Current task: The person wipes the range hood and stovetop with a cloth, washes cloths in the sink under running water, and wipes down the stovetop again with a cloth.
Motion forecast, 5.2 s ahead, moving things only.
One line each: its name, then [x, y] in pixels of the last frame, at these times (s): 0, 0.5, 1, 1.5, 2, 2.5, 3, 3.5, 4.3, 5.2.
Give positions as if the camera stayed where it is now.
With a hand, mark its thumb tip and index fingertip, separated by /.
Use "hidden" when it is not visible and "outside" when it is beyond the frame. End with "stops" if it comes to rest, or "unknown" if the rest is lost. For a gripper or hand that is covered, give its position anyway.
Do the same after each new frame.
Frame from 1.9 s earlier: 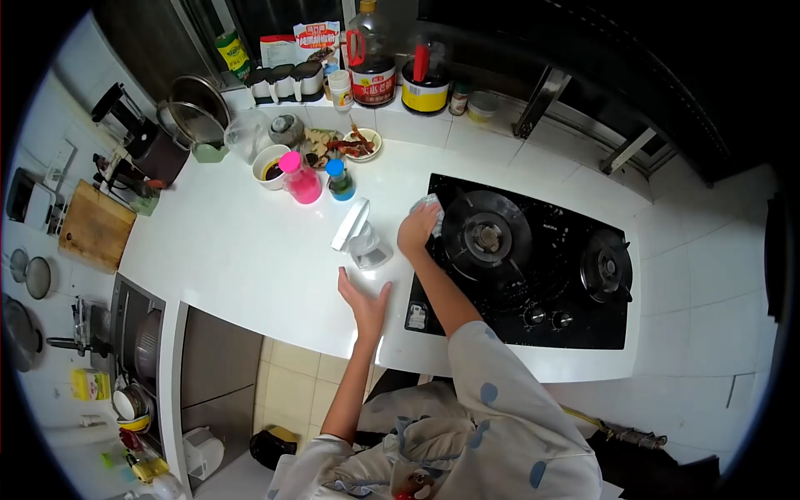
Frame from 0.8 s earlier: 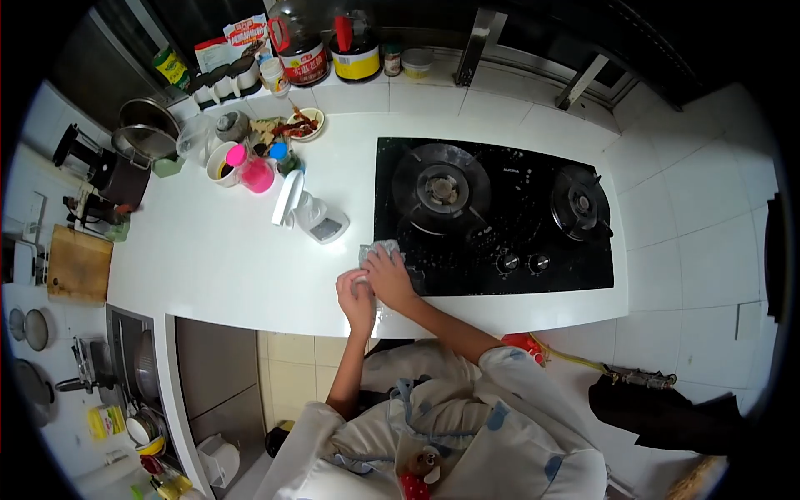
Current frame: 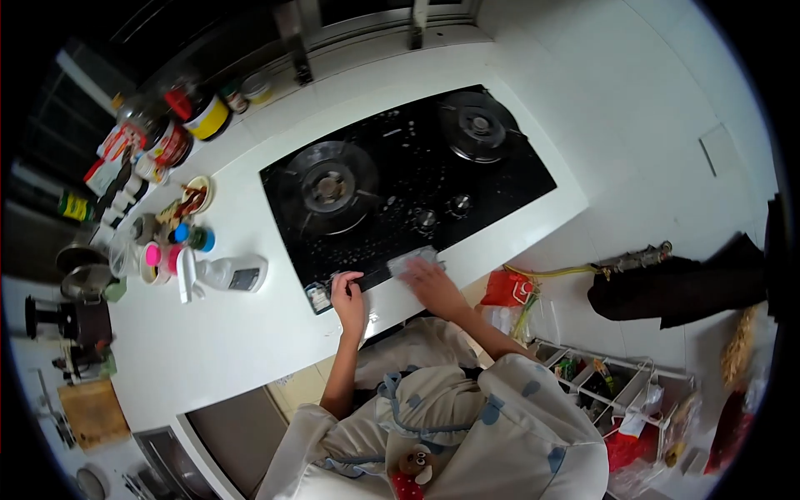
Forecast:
gray striped cleaning cloth: [412, 262] [526, 195] [536, 177] [549, 153] [441, 153] [320, 18] hidden hidden hidden hidden
left hand: [351, 283]/[358, 276] [438, 261]/[449, 253] [495, 226]/[503, 214] [483, 226]/[489, 213] [452, 164]/[430, 127] [285, 61]/[280, 55] [97, 77]/[77, 60] [105, 76]/[88, 56] [92, 93]/[83, 72] unknown
right hand: [418, 289]/[405, 273] [512, 205]/[517, 189] [524, 190]/[528, 171] [561, 145]/[551, 145] [437, 144]/[428, 140] outside unknown

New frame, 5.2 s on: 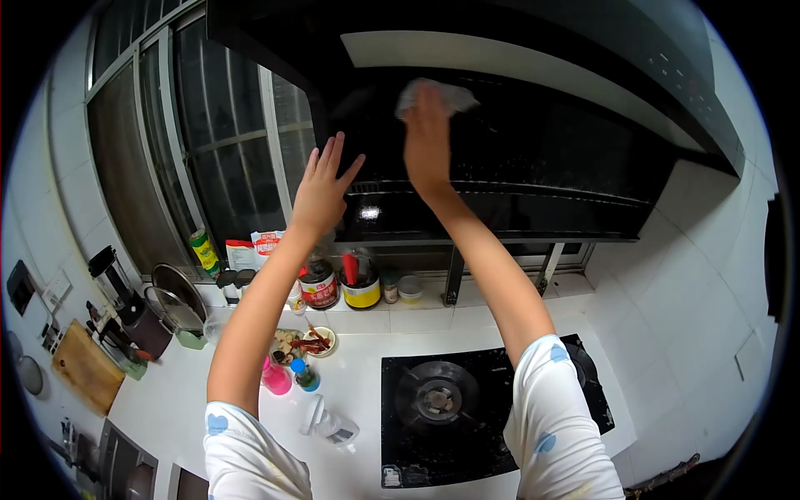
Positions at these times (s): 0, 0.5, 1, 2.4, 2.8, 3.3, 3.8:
gray striped cleaning cloth: [434, 100] [444, 104] [521, 85] [271, 56] [349, 73] outside outside
left hand: [336, 197]/[364, 154] [334, 200]/[366, 161] [332, 209]/[345, 189] [351, 214]/[363, 193] [361, 216]/[373, 191] [348, 250]/[358, 234] [425, 250]/[443, 229]
right hand: [410, 124]/[407, 108] [427, 134]/[427, 117] [512, 73]/[528, 67] [259, 50]/[266, 55] [380, 66]/[354, 73] outside outside

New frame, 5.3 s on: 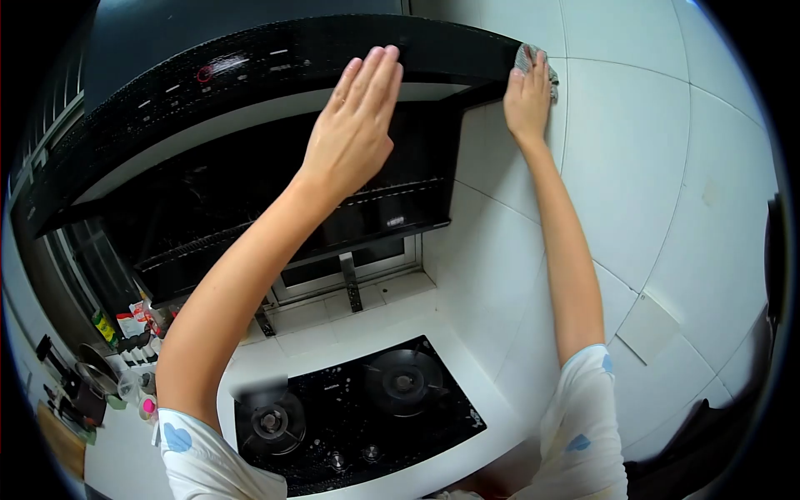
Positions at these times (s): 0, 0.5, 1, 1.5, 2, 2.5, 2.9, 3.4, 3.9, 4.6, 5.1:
gray striped cleaning cloth: [536, 69] [491, 49] [455, 37] [79, 140] [30, 202] [54, 178] [87, 143] [500, 32] [502, 54] [59, 174] [47, 261]
left hand: [379, 121]/[398, 65] [351, 126]/[391, 71] [331, 163]/[359, 135] [193, 283]/[199, 261] [134, 307]/[133, 294] [219, 286]/[219, 275] [244, 279]/[243, 275] [280, 292]/[285, 286] [277, 270]/[283, 262] [197, 312]/[197, 303] [174, 322]/[173, 307]
right hand: [516, 70]/[527, 48] [464, 57]/[481, 26] [417, 46]/[430, 15] [68, 183]/[64, 155] [29, 237]/[25, 214] [51, 216]/[48, 197] [83, 178]/[79, 162] [487, 41]/[506, 17] [476, 46]/[497, 31] [51, 205]/[50, 186] [57, 291]/[51, 285]

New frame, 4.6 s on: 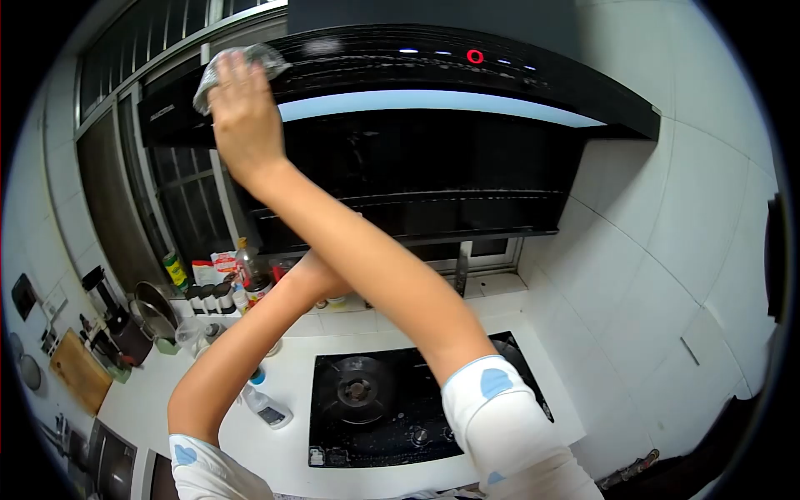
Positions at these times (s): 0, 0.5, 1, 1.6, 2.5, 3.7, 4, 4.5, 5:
gray striped cleaning cloth: [238, 75] [202, 161] [481, 163] [479, 113] [471, 136] [333, 142] [422, 145] [534, 152] [538, 150]
left hand: [368, 262]/[373, 253] [336, 268]/[337, 253] [388, 259]/[399, 249] [379, 257]/[388, 247] [382, 251]/[393, 242] [317, 227]/[331, 193] [335, 221]/[350, 191] [389, 228]/[406, 204] [427, 170]/[462, 158]
right hand: [215, 105]/[218, 84] [204, 200]/[198, 190] [485, 177]/[490, 151] [491, 118]/[495, 64] [480, 143]/[483, 110] [343, 161]/[330, 144] [426, 166]/[412, 147] [512, 157]/[529, 136] [518, 162]/[527, 141]

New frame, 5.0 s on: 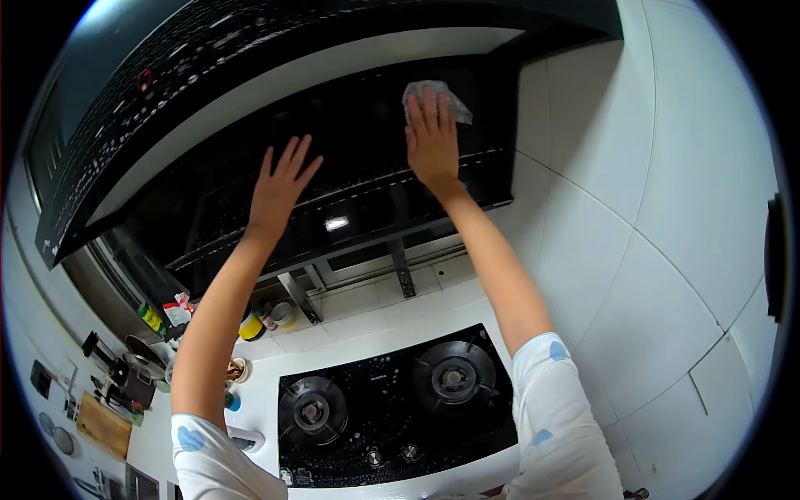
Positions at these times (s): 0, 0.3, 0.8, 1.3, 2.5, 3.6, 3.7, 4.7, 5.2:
gray striped cleaning cloth: [435, 102] [496, 98] [498, 100] [506, 130] [410, 352] [376, 406] [374, 402] [199, 217] [137, 224]
left hand: [280, 185]/[320, 153] [276, 165]/[331, 139] [286, 201]/[329, 142] [288, 185]/[330, 147] outside/[294, 479] outside outside [180, 376]/[188, 363] [180, 325]/[186, 310]
right hand: [410, 127]/[412, 96] [466, 103]/[482, 80] [473, 110]/[483, 86] [487, 138]/[494, 113] [366, 327]/[367, 324] [352, 390]/[346, 393] [350, 386]/[344, 388] [200, 227]/[187, 218] [138, 230]/[130, 225]

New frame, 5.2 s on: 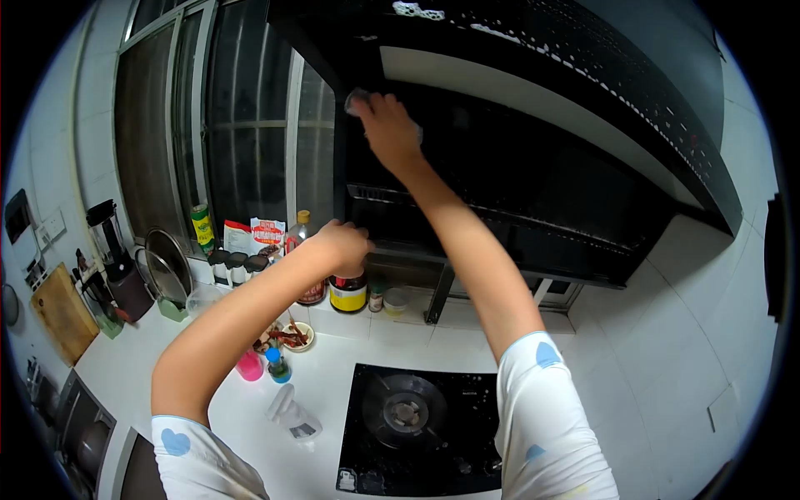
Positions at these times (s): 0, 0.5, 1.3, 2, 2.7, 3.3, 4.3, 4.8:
gray striped cleaning cloth: [372, 112] [355, 189] [523, 139] [339, 68] [527, 91] [687, 197] [686, 210] [592, 153]
left hand: [350, 268]/[360, 252] [314, 206]/[313, 163] [359, 192]/[379, 146] [323, 272]/[338, 246] [425, 291]/[440, 266] [563, 310]/[567, 295] [507, 205]/[544, 195] [449, 219]/[478, 203]
right hand: [368, 119]/[360, 106] [351, 203]/[343, 193] [511, 139]/[524, 119] [402, 36]/[384, 12] [593, 98]/[558, 65] [723, 191]/[716, 160] [705, 209]/[703, 189] [632, 139]/[616, 113]

